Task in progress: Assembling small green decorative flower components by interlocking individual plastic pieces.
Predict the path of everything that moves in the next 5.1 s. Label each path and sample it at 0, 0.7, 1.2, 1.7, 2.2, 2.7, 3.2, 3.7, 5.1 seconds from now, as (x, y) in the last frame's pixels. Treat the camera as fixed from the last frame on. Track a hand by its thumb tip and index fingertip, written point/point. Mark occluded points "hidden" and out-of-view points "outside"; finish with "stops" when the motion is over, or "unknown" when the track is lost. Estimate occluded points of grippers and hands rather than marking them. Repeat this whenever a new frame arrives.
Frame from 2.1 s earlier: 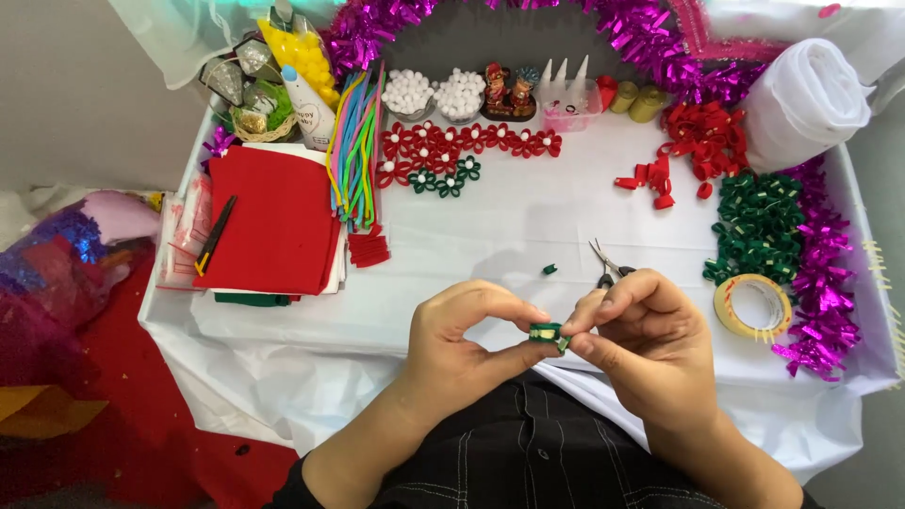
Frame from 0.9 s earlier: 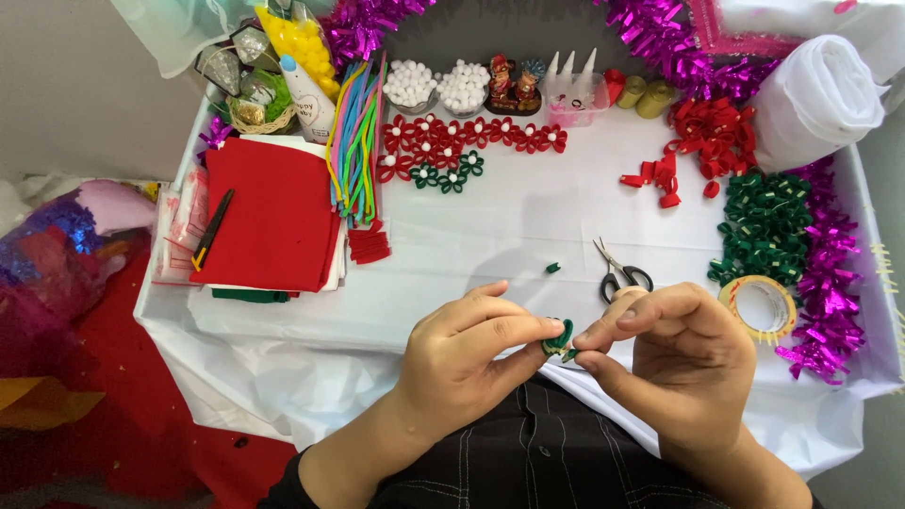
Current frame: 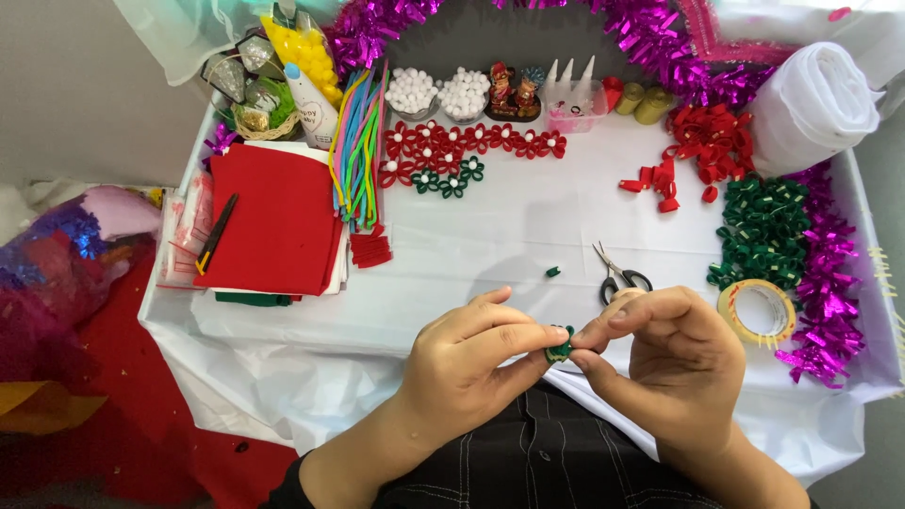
green petal cluster: (559, 346) (556, 352) (553, 365) (548, 353) (546, 348) (547, 340) (547, 343) (549, 349) (540, 378)
left hand: (550, 345)/(559, 334) (555, 361)/(559, 345) (561, 378)/(558, 350) (551, 371)/(536, 342) (537, 383)/(538, 320) (542, 349)/(538, 325) (543, 347)/(539, 326) (542, 381)/(540, 332) (537, 387)/(537, 368)
right hand: (576, 360)/(618, 331) (559, 370)/(574, 354) (568, 371)/(578, 352) (574, 367)/(554, 333) (549, 368)/(563, 342) (554, 361)/(568, 327) (533, 363)/(577, 328) (555, 367)/(617, 324) (535, 368)/(524, 331)

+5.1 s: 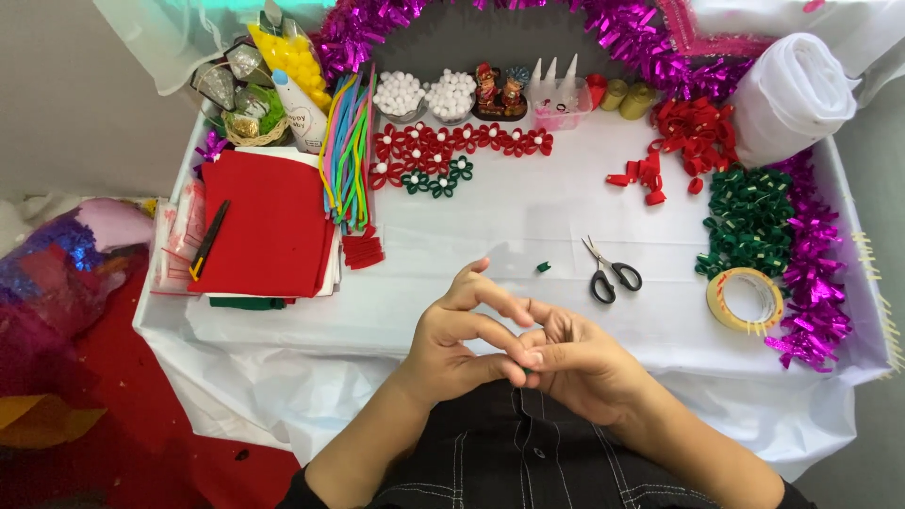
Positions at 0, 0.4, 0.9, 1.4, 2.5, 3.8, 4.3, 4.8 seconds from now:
green petal cluster: (527, 369) (515, 344) (422, 307) (383, 321) (376, 321) (375, 319) (456, 279) (500, 307)
small strip of yellowish tape: hidden hidden hidden hidden hidden (867, 220) (764, 250) (563, 309)
left hand: (524, 377)/(524, 358) (527, 372)/(537, 329) (421, 300)/(433, 278) (379, 312)/(388, 300) (372, 311)/(378, 300) (371, 310)/(376, 298) (486, 274)/(496, 266) (560, 310)/(555, 293)
right hand: (523, 359)/(513, 324) (525, 346)/(513, 310) (838, 197)/(856, 195) (842, 194)/(844, 222) (849, 185)/(855, 202) (879, 216)/(878, 222) (692, 232)/(686, 229) (569, 311)/(575, 306)

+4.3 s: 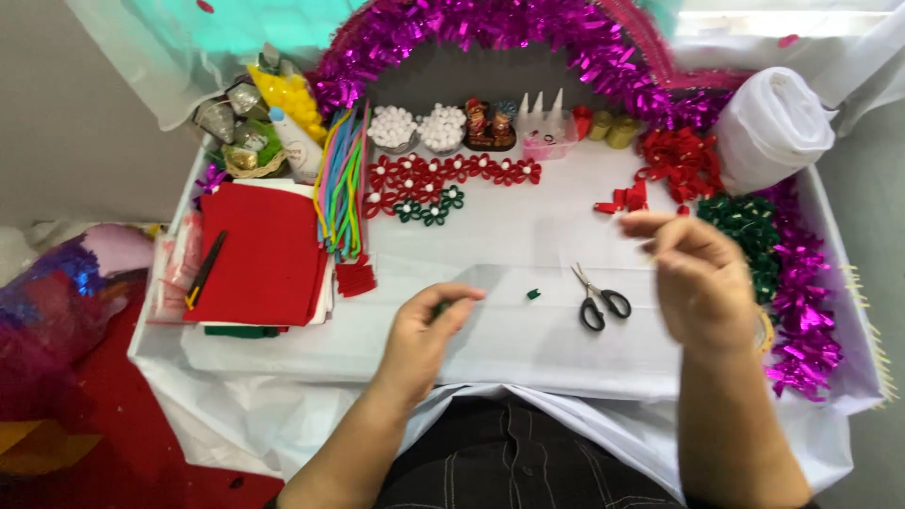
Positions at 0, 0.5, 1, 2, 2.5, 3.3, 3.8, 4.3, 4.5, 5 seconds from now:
green petal cluster: (440, 308) (475, 340) (468, 345) (472, 344) (499, 334) (521, 385) (529, 376) (529, 377) (527, 375) (522, 373)
small strip of yellowish tape: (745, 278) (536, 342) (528, 353) (536, 353) (546, 348) (532, 398) (538, 394) (545, 398) (535, 391) (538, 389)
left hand: (468, 304)/(478, 295) (533, 343)/(528, 326) (526, 354)/(521, 348) (528, 362)/(525, 342) (505, 341)/(502, 299) (505, 378)/(495, 374) (526, 404)/(502, 368) (523, 392)/(519, 375) (527, 386)/(517, 375) (523, 383)/(516, 375)
right hand: (663, 265)/(658, 261) (541, 345)/(548, 339) (532, 362)/(536, 351) (543, 349)/(545, 355) (559, 347)/(552, 350) (541, 396)/(542, 396) (554, 396)/(551, 390) (556, 393)/(550, 393) (545, 387)/(542, 387) (549, 390)/(534, 377)

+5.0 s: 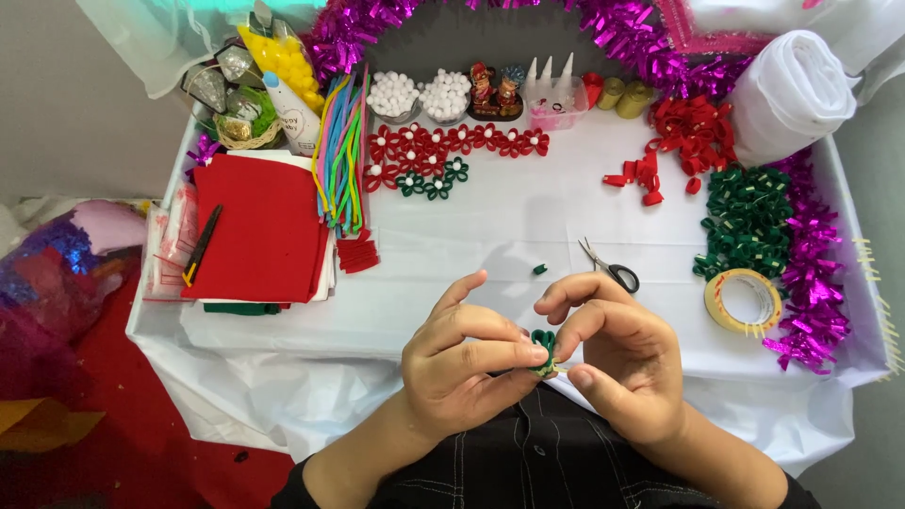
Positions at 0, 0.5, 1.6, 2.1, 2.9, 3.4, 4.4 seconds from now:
green petal cluster: (543, 352) (544, 352) (544, 339) (533, 324) (493, 295) (512, 300) (531, 341)
small green petal loop: (539, 269) (539, 269) (539, 269) (539, 269) (545, 261) (580, 317) (549, 361)
left hand: (544, 362)/(538, 354) (546, 366)/(537, 358) (539, 359)/(535, 340) (523, 336)/(518, 328) (481, 302)/(482, 291) (503, 309)/(499, 296) (524, 356)/(523, 349)
right hand: (573, 370)/(554, 356) (560, 363)/(557, 360) (546, 352)/(553, 353) (533, 340)/(577, 322) (550, 265)/(550, 252) (587, 336)/(599, 321) (544, 375)/(579, 376)

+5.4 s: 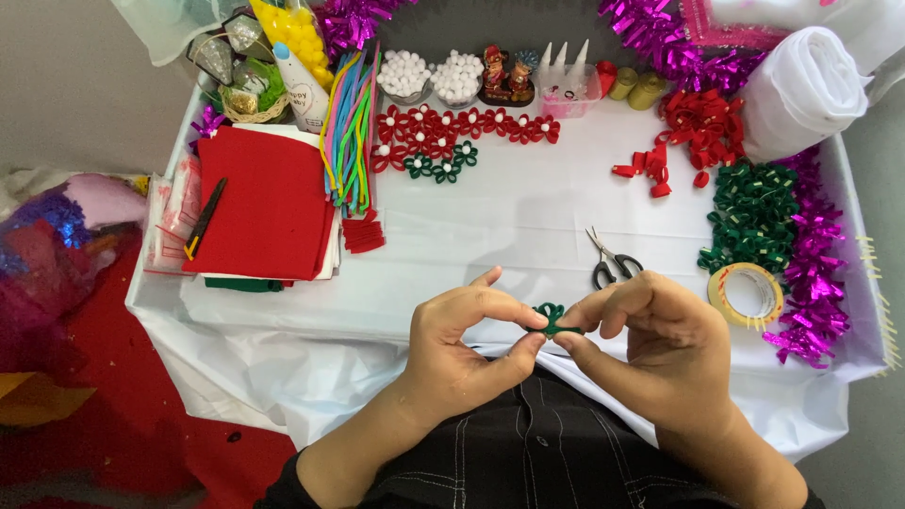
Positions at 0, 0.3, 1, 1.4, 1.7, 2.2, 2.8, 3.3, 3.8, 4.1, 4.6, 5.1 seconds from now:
green petal cluster: (549, 317) (546, 312) (551, 314) (552, 310) (553, 312) (553, 312) (552, 328) (555, 325) (553, 323) (547, 340) (543, 347) (543, 355)
left hand: (538, 337)/(540, 324) (533, 328)/(531, 320) (540, 329)/(541, 322) (541, 327)/(539, 317) (542, 330)/(540, 320) (538, 342)/(543, 319) (553, 356)/(542, 336) (545, 353)/(541, 313) (545, 348)/(535, 319) (535, 355)/(541, 303) (542, 383)/(549, 320) (545, 371)/(540, 338)
right hand: (559, 344)/(607, 341) (568, 350)/(622, 342) (560, 344)/(612, 339) (572, 347)/(625, 344) (563, 344)/(615, 344) (561, 337)/(614, 332) (552, 350)/(569, 303) (556, 351)/(590, 334) (555, 355)/(592, 334) (568, 349)/(583, 338) (564, 347)/(579, 330) (569, 349)/(570, 345)

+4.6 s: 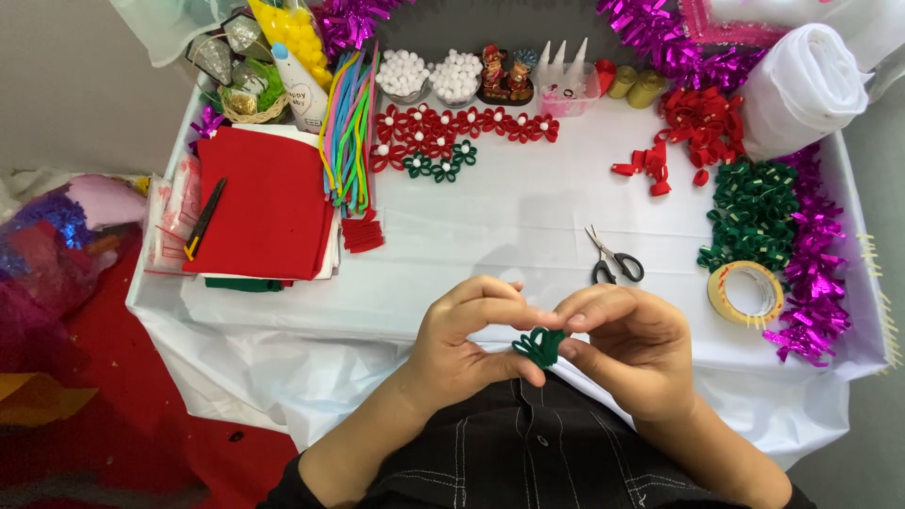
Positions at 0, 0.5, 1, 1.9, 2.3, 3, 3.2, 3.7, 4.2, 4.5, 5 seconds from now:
green petal cluster: (540, 346) (540, 354) (535, 362) (531, 349) (526, 328) (531, 327) (533, 328) (537, 335) stops
left hand: (539, 382)/(545, 320) (542, 371)/(537, 338) (538, 373)/(537, 317) (536, 359)/(530, 333) (512, 341)/(535, 295) (538, 345)/(531, 316) (540, 342)/(525, 318) (535, 337)/(535, 316) (549, 370)/(541, 321) (542, 348)/(540, 326) (544, 352)/(532, 319)
right hand: (561, 347)/(576, 330) (566, 348)/(567, 345) (546, 391)/(561, 365) (543, 372)/(559, 352) (543, 359)/(557, 340) (547, 352)/(568, 343) (554, 344)/(570, 343) (557, 341)/(570, 337) (553, 351)/(577, 343) (552, 353)/(571, 350) (551, 359)/(572, 345)

